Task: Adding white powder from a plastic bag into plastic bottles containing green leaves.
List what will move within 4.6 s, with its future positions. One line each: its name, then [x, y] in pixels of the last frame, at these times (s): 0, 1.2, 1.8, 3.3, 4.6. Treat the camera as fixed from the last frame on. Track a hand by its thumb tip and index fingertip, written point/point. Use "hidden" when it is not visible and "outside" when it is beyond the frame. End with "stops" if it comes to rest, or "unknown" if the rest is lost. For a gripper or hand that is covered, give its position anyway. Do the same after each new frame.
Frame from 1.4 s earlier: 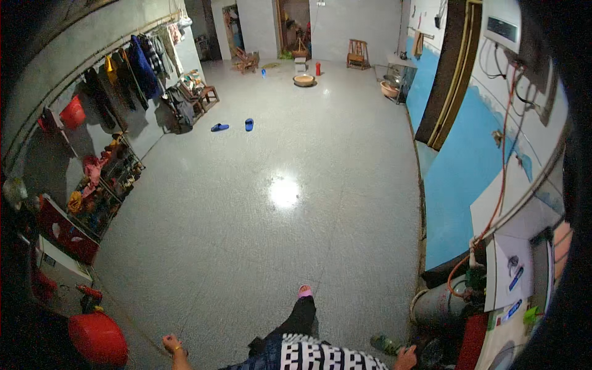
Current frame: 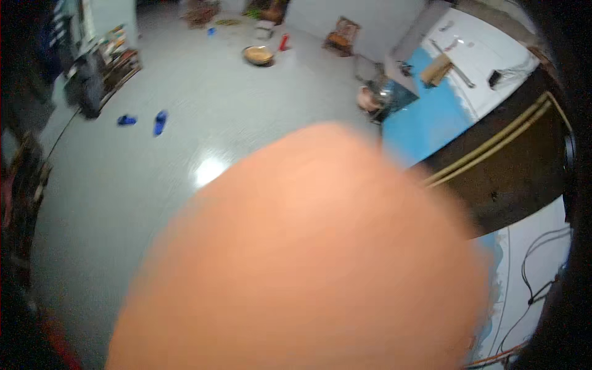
clear bottle of greens with green handle: hidden [300, 102] [275, 45] [226, 32] [213, 48]
left hand: [368, 275]/[369, 272] [187, 117]/[185, 115] [198, 43]/[198, 41] [202, 36]/[203, 35] [210, 50]/[204, 47]
right hand: [366, 333]/[374, 335] [308, 104]/[313, 103] [282, 39]/[287, 39] [226, 32]/[227, 31] [259, 42]/[260, 41]

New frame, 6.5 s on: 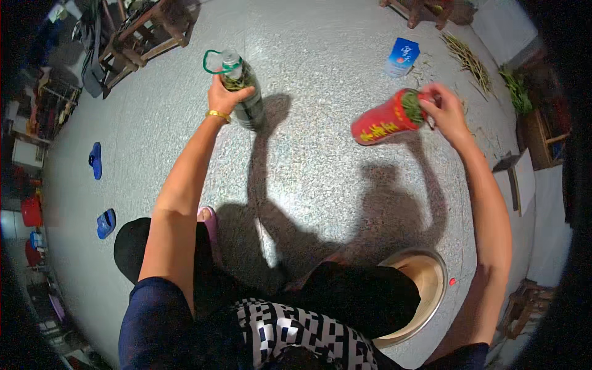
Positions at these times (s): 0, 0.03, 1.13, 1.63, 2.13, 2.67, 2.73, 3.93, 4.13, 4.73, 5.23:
clear bottle of greens with green handle: [242, 91] [235, 93] [197, 112] [194, 107] stops
red-labelled bottle of greens: [389, 117] [380, 116] [330, 91] stops
blue and white plastic bag of powder: [401, 57] [401, 57] [401, 57] [401, 57] [401, 55] [419, 64] [427, 75] [400, 53] [395, 53] [379, 47] [369, 38]
left hand: [251, 88]/[230, 71] [244, 89]/[223, 73] [194, 126]/[165, 125] [235, 145]/[212, 131] [243, 170]/[222, 151] [317, 143]/[315, 127] [335, 136]/[332, 115] [327, 76]/[318, 59] [320, 45]/[317, 31] [337, 52]/[341, 47] [331, 55]/[334, 49]
right hand: [427, 104]/[428, 95] [410, 98]/[411, 89] [345, 52]/[344, 46] [424, 74]/[426, 67] [399, 51]/[399, 39] [448, 68]/[449, 67] [461, 73]/[460, 72] [432, 91]/[426, 82] [428, 83]/[427, 73] [416, 58]/[420, 44] [407, 46]/[419, 32]

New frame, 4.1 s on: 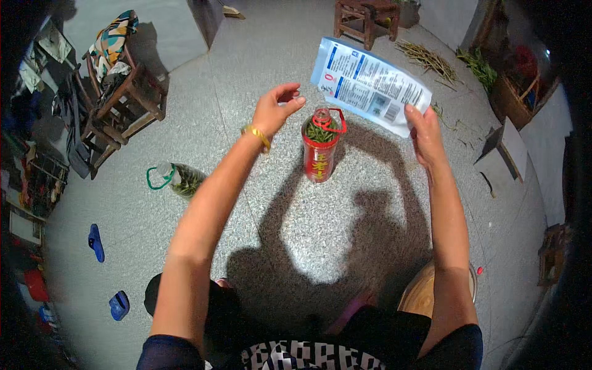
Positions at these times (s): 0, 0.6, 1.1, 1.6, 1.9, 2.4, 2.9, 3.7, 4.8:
blue and white plastic bag of powder: [371, 87] [348, 88] [339, 82] [338, 79] [334, 74] [334, 77] [330, 74] [329, 66] [328, 69]
left hand: [300, 98]/[293, 84] [316, 101]/[318, 94] [312, 105]/[313, 98] [319, 105]/[318, 99] [320, 106]/[318, 98] [321, 105]/[320, 97] [320, 105]/[319, 97] [319, 105]/[317, 98] [320, 105]/[321, 104]
right hand: [408, 107]/[404, 96] [393, 87]/[392, 71] [383, 78]/[388, 60] [391, 76]/[393, 62] [387, 69]/[389, 50] [384, 71]/[388, 53] [374, 76]/[367, 72] [388, 76]/[389, 55] [341, 99]/[339, 105]

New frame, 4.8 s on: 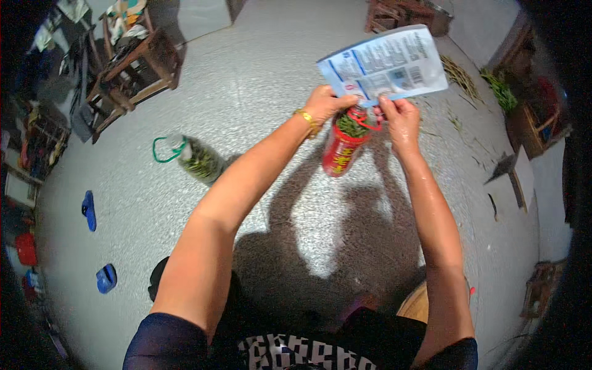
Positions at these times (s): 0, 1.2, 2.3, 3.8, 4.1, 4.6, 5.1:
blue and white plastic bag of powder: [384, 65] [392, 76] [401, 83] stops
left hand: [359, 99]/[359, 98] [356, 95]/[352, 100] [364, 115]/[362, 100] stops
right hand: [382, 97]/[377, 103] [433, 85]/[435, 72] [439, 95]/[445, 88] [434, 95]/[442, 90] [436, 94]/[444, 88] [437, 96]/[446, 92] [438, 96]/[447, 93]

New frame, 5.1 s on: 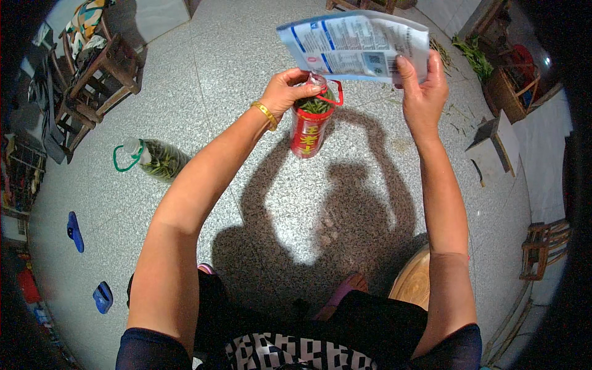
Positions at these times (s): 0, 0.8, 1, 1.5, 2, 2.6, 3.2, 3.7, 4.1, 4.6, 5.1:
right hand: [399, 58]/[410, 54] [397, 60]/[410, 55] [396, 60]/[409, 56] [399, 59]/[412, 54] [396, 59]/[410, 53] [393, 60]/[409, 52] [397, 59]/[410, 54] [395, 59]/[410, 53] [395, 56]/[410, 48] [391, 54]/[405, 44] [388, 53]/[402, 43]

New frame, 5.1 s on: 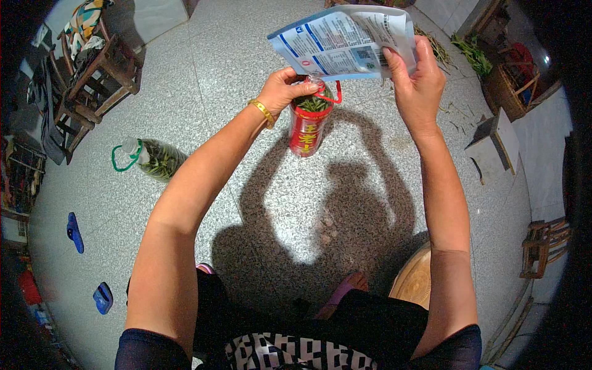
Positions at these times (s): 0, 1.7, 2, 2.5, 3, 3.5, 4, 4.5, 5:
blue and white plastic bag of powder: [343, 43] [344, 41] [344, 41] [346, 43] [345, 43] [360, 40] [370, 39] stops
left hand: [316, 87]/[316, 75] [317, 87]/[316, 75] [316, 87]/[316, 74] [317, 86]/[317, 75] [318, 88]/[317, 76] [315, 82]/[315, 73] [297, 65]/[298, 63] [304, 91]/[307, 82] [300, 80]/[299, 80]
right hand: [387, 51]/[401, 41] [388, 48]/[401, 40] [389, 48]/[402, 41] [390, 45]/[403, 39] [390, 51]/[404, 44] [402, 53]/[416, 50] [414, 56]/[424, 53] [413, 58]/[422, 57] [414, 58]/[421, 57]

